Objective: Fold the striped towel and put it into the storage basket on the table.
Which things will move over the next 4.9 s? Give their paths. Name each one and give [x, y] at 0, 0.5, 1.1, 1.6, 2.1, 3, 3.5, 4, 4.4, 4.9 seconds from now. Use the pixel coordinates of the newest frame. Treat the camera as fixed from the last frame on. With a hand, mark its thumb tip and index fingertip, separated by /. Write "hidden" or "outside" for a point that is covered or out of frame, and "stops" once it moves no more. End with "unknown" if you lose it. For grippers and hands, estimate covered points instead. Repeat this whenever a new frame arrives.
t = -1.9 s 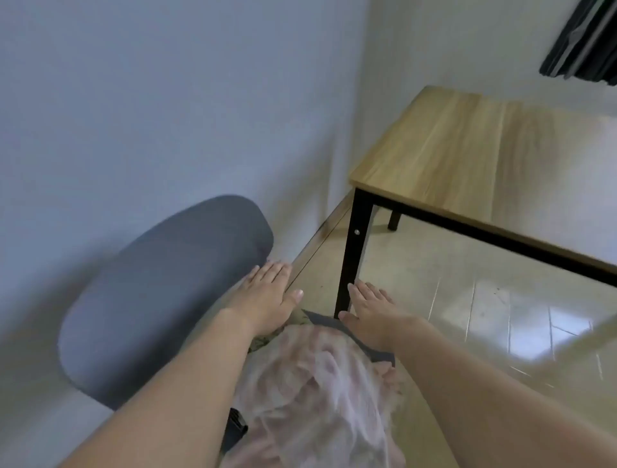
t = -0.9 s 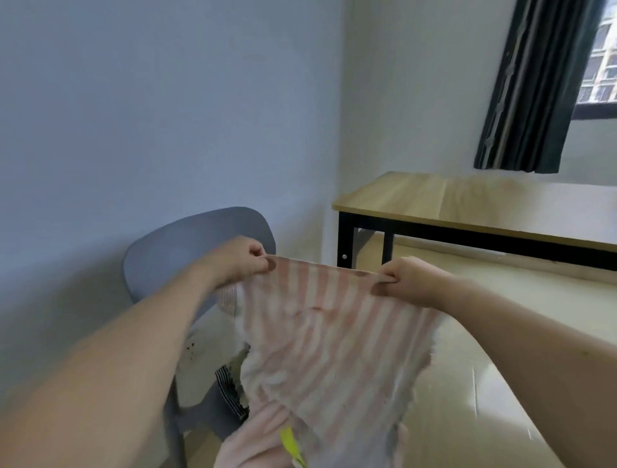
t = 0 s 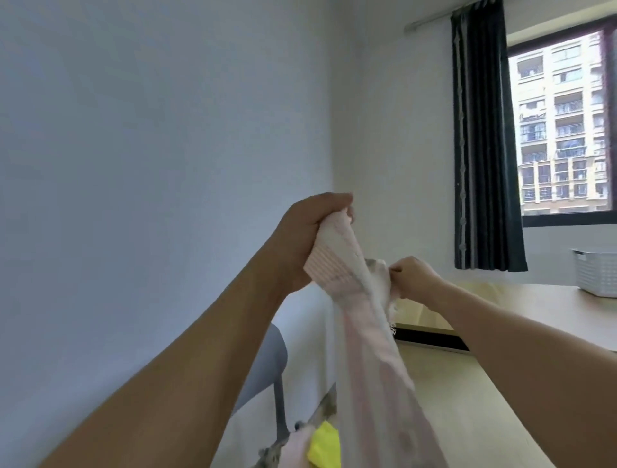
pink and white striped towel: [371, 347] [321, 348] [329, 369] [338, 383] [309, 409] [350, 422] [302, 419] outside outside outside
left hand: [354, 200]/[346, 223] [312, 244]/[315, 239] [316, 239]/[320, 240] [300, 297]/[284, 305] [263, 292]/[258, 298] [307, 316]/[300, 318] [285, 321]/[287, 322] [305, 385]/[308, 387] [328, 467]/[327, 452] outside
right hand: [388, 274]/[399, 286] [369, 272]/[348, 276] [333, 282]/[334, 277] [356, 284]/[381, 288] [353, 293]/[358, 299] [375, 310]/[389, 308] [350, 341]/[335, 339] [362, 400]/[350, 395] [381, 454]/[378, 447] outside

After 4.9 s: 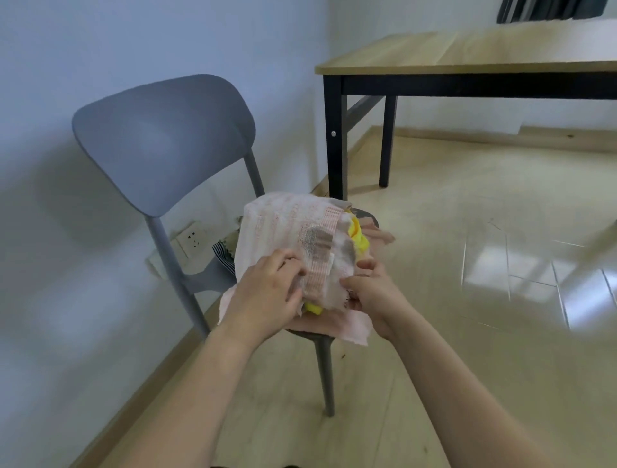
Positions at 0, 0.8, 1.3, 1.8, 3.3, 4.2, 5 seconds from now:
pink and white striped towel: [292, 243] [294, 245] [309, 251] [307, 240] [231, 8] [258, 84] [282, 101]
left hand: [304, 288]/[306, 271] [305, 299]/[307, 273] [287, 284]/[290, 264] [288, 276]/[293, 271] outside outside outside
right hand: [343, 285]/[353, 265] [315, 250]/[323, 258] [353, 273]/[358, 268] [344, 254]/[345, 246] outside outside outside

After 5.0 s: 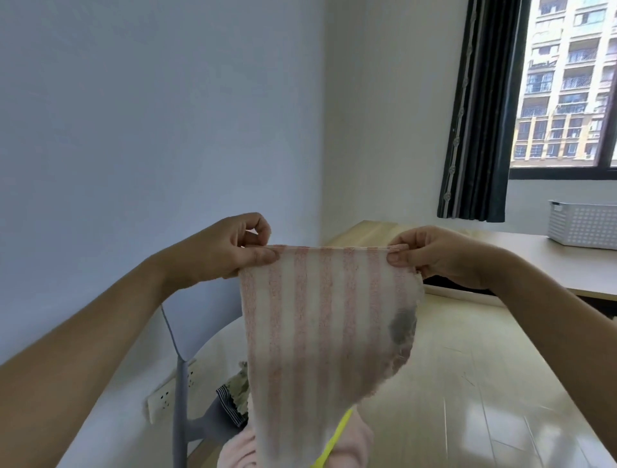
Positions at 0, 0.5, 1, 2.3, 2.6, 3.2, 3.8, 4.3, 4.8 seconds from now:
pink and white striped towel: [323, 338] [301, 377] [298, 385] [301, 427] [302, 430] [304, 428] [314, 425] [307, 444] [316, 454]
left hand: [277, 254]/[262, 253] [263, 297]/[254, 307] [264, 313]/[264, 315] [251, 441]/[252, 431] [248, 425]/[246, 429] [250, 435]/[247, 426] [263, 406]/[267, 403] [261, 391]/[268, 400] [306, 422]/[300, 413]
right hand: [387, 263]/[384, 269] [337, 305]/[344, 307] [330, 310]/[327, 310] [342, 447]/[354, 427] [331, 441]/[334, 432] [349, 443]/[347, 425] [363, 417]/[354, 413] [354, 410]/[346, 408] [353, 412]/[340, 403]

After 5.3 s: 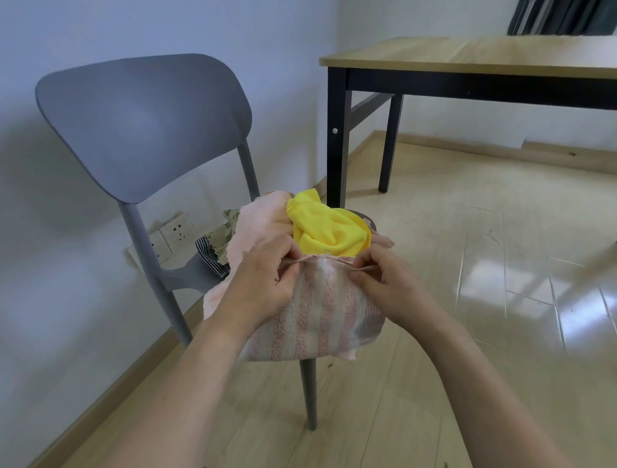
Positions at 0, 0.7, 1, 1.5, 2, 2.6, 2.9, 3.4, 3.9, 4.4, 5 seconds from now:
left hand: [299, 263]/[298, 263] [292, 266]/[293, 266] [287, 274]/[295, 254] [273, 275]/[267, 279] [256, 262]/[271, 256] [259, 275]/[258, 275] [276, 269]/[276, 274] [278, 278]/[292, 278] [289, 285]/[299, 265] [285, 258]/[296, 255] [284, 265]/[288, 260]
right hand: [350, 271]/[354, 271] [357, 264]/[361, 263] [359, 264]/[363, 263] [358, 263]/[362, 259] [354, 258]/[357, 261] [357, 261]/[358, 263] [354, 260]/[355, 260] [355, 263]/[357, 264] [355, 265]/[356, 264] [353, 262]/[356, 262] [350, 258]/[348, 249]

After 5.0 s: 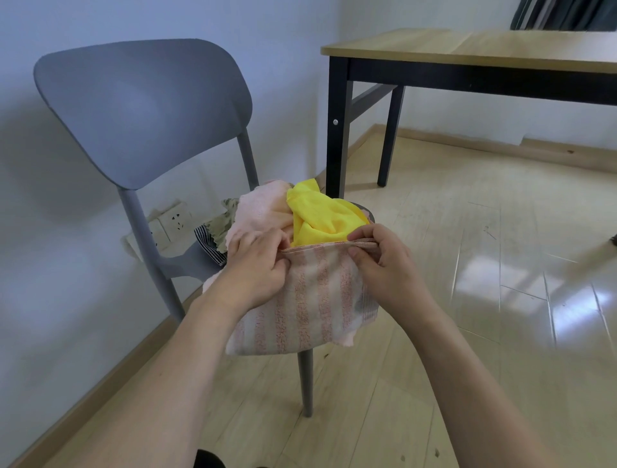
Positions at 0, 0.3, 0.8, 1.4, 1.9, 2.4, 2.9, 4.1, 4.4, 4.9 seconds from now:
pink and white striped towel: [307, 299] [313, 303] [349, 314] [351, 321] [357, 307] [340, 289] [337, 291] [351, 296] [343, 295] [342, 294]
left hand: [283, 253]/[288, 248] [294, 252]/[282, 263] [299, 303]/[340, 302] [351, 248]/[319, 272] [326, 280]/[328, 280] [317, 257]/[306, 262] [308, 249]/[299, 270] [340, 265]/[337, 254] [330, 250]/[306, 265] [320, 231]/[315, 244]
right hand: [350, 247]/[348, 238] [377, 248]/[374, 244] [409, 243]/[401, 243] [376, 259]/[356, 264] [361, 267]/[347, 262] [352, 282]/[349, 270] [350, 293]/[345, 294] [379, 269]/[359, 277] [368, 266]/[356, 271] [372, 255]/[359, 257]

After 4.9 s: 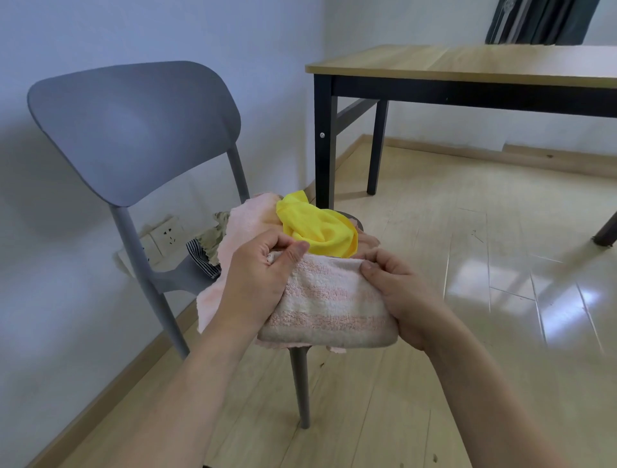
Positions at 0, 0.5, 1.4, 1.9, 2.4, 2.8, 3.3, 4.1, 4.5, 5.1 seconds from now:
pink and white striped towel: [330, 301] [347, 288] [376, 188] [394, 52] outside outside outside outside outside outside
left hand: [306, 241]/[302, 253] [307, 248]/[311, 239] [339, 145]/[333, 159] [354, 4]/[348, 32] outside outside outside outside outside outside
right hand: [358, 262]/[345, 265] [382, 236]/[393, 235] [429, 149]/[416, 171] [445, 10]/[428, 37] outside outside outside outside outside outside

